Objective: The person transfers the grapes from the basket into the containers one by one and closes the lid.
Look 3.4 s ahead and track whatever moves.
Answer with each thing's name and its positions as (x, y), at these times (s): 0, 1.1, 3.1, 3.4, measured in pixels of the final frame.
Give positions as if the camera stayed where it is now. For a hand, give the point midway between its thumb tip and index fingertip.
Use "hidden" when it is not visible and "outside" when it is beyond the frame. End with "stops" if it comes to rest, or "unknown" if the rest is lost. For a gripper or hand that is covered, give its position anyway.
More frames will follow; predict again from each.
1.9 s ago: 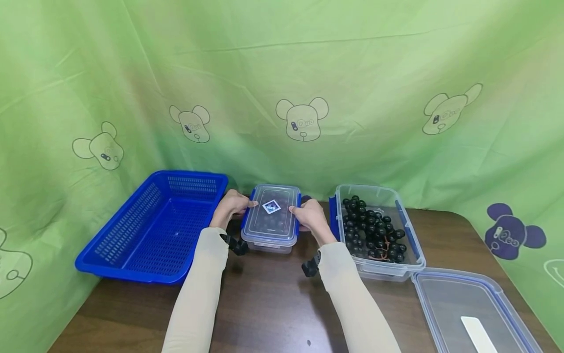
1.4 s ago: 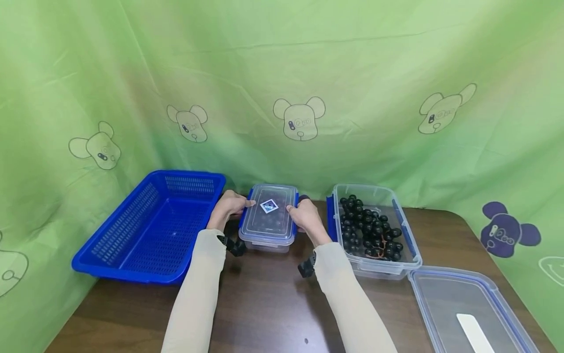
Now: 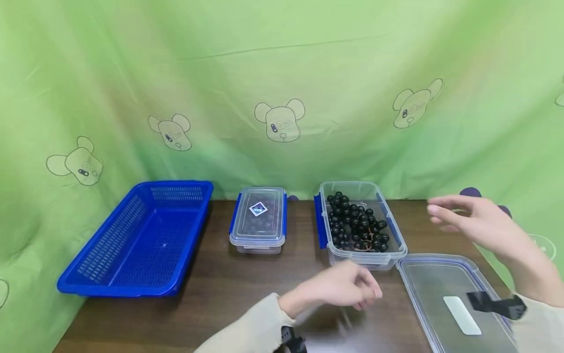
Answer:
large clear plastic lid with blue seal: (457, 307) (457, 305) (473, 272) (438, 247)
left hand: (392, 296) (429, 308) (437, 261) (400, 232)

